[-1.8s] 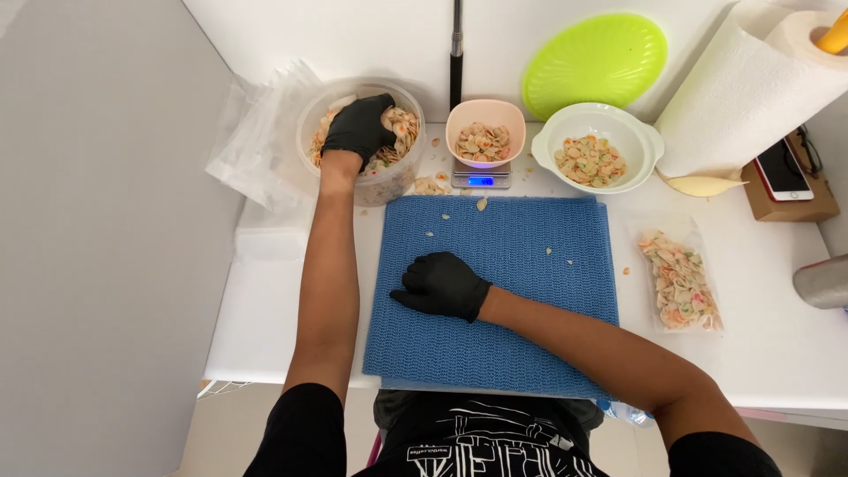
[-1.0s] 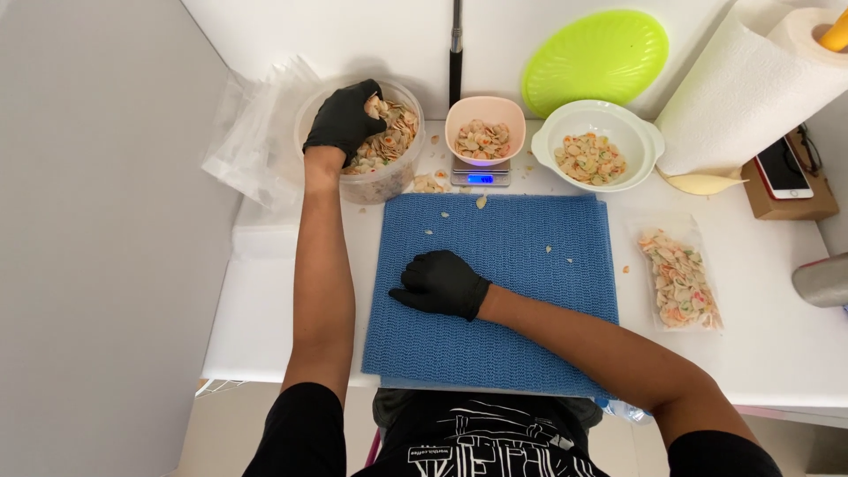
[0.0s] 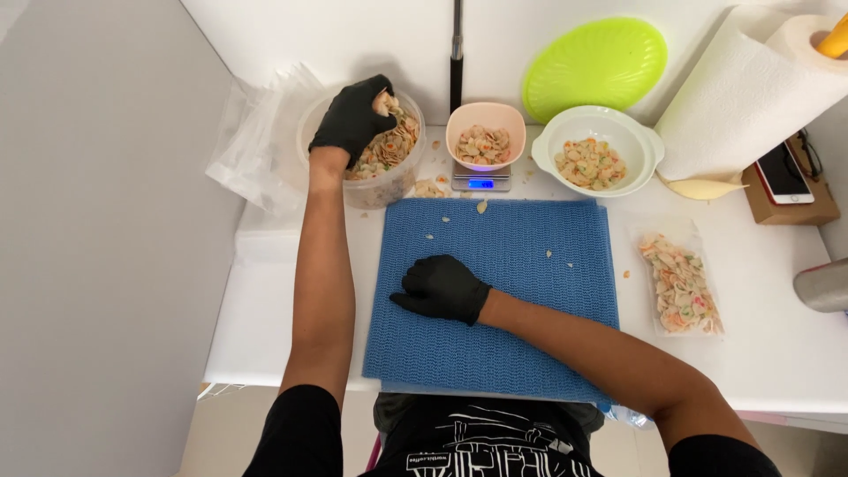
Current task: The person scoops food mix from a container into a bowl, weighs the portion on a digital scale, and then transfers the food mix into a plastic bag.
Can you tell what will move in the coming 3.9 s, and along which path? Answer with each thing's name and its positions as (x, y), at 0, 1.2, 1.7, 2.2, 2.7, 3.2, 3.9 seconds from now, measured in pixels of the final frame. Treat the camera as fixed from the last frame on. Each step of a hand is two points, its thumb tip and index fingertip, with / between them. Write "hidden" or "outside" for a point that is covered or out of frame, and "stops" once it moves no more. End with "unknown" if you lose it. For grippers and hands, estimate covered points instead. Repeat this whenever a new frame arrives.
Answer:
handful of food mix: (383, 103) (489, 125) hidden hidden hidden hidden hidden
left hand: (391, 118)/(386, 100) (492, 129)/(503, 109) (470, 97)/(491, 81) (412, 150)/(391, 119) (399, 125)/(395, 108) (453, 79)/(458, 81) (492, 106)/(498, 105)

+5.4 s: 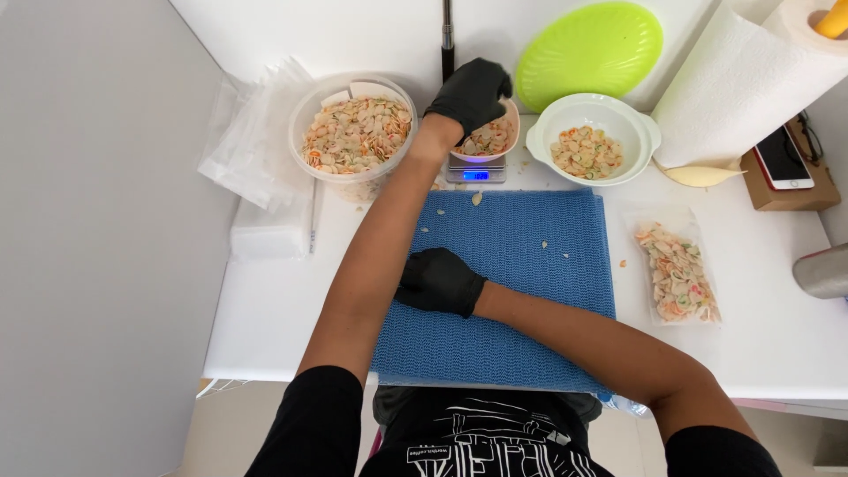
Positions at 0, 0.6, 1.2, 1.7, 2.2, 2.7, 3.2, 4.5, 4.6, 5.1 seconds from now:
small pink bowl: (485, 130) (485, 130) (485, 130) (485, 130) (485, 130) (485, 130) (485, 130) (484, 202) (482, 212) (478, 213)
left hand: (498, 108)/(505, 101) (535, 101)/(542, 96) (470, 114)/(479, 92) (438, 186)/(441, 184) (444, 181)/(439, 184) (450, 176)/(438, 187) (455, 191)/(441, 190) (339, 89)/(330, 93) (275, 60)/(263, 50) (264, 81)/(266, 87)
right hand: (394, 294)/(396, 285) (393, 301)/(394, 286) (386, 292)/(410, 290) (387, 286)/(411, 288) (387, 286)/(412, 286) (387, 286)/(409, 284) (419, 236)/(429, 228) (510, 246)/(493, 235) (506, 258)/(489, 244) (483, 257)/(483, 237)

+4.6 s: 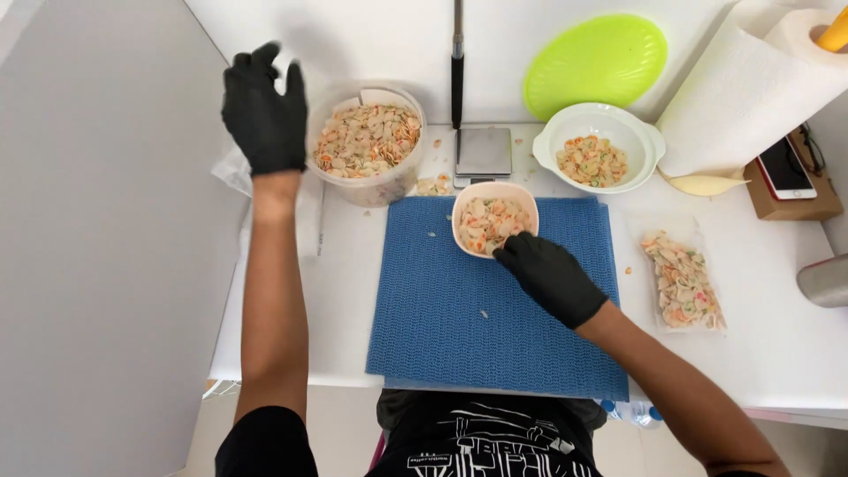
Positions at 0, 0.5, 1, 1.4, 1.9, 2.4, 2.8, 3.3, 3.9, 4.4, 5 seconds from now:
clear plastic bag: hidden (262, 140) (270, 52) (456, 207) (459, 195) (452, 180) (450, 211) (447, 225) (440, 213) (435, 200) (446, 220)
left hand: (295, 68)/(283, 58) (280, 88)/(281, 94) (212, 37)/(232, 21) (470, 143)/(500, 125) (508, 193)/(514, 121) (485, 170)/(506, 128) (504, 209)/(519, 152) (498, 230)/(509, 147) (499, 217)/(498, 180) (492, 201)/(477, 148) (482, 239)/(471, 170)
right hand: (516, 265)/(499, 251) (494, 264)/(494, 244) (500, 218)/(496, 186) (508, 179)/(510, 146) (513, 155)/(516, 126) (508, 156)/(516, 151) (489, 195)/(505, 180) (466, 235)/(470, 211) (464, 227)/(469, 186) (514, 201)/(510, 194) (495, 219)/(496, 216)

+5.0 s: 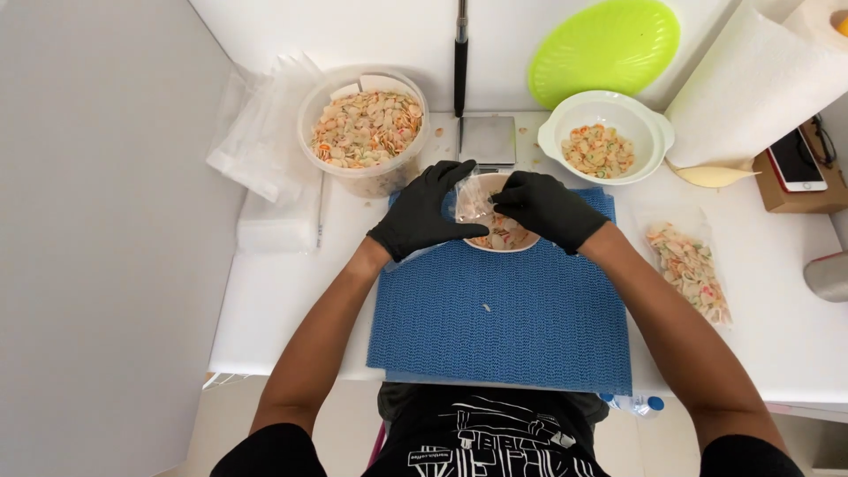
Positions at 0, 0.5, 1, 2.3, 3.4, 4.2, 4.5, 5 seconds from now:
left hand: (485, 232)/(474, 161) (483, 230)/(470, 160) (483, 227)/(471, 163) (482, 226)/(468, 161) (483, 231)/(470, 169) (472, 217)/(456, 155) (470, 219)/(456, 156) (479, 222)/(464, 164)
right hand: (497, 212)/(498, 208) (506, 196)/(509, 190) (503, 221)/(499, 210) (501, 190)/(503, 179) (507, 202)/(507, 191) (496, 227)/(493, 207) (491, 225)/(490, 215) (497, 202)/(496, 187)

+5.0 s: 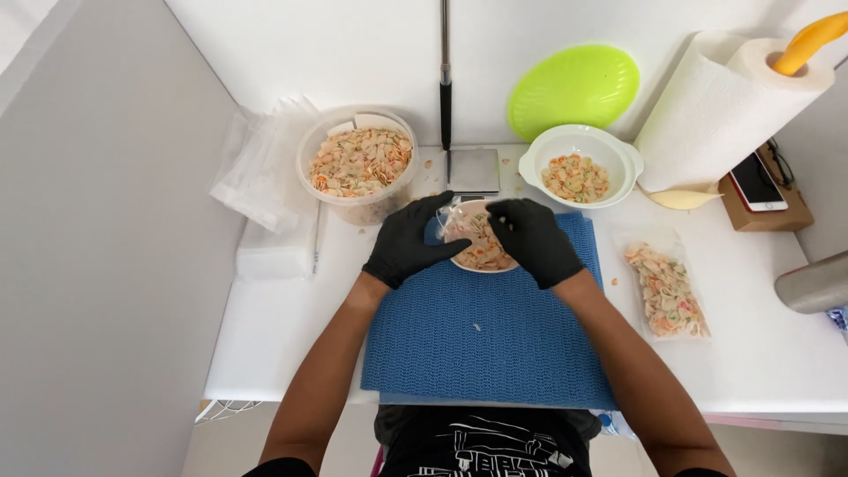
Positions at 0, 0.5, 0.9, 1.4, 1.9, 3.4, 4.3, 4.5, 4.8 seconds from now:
right hand: (485, 226)/(483, 213) (485, 223)/(485, 219) (480, 249)/(477, 238) (493, 226)/(491, 221) (481, 241)/(480, 229) (483, 227)/(482, 218) (486, 220)/(481, 213) (486, 225)/(483, 213) (483, 235)/(483, 228)

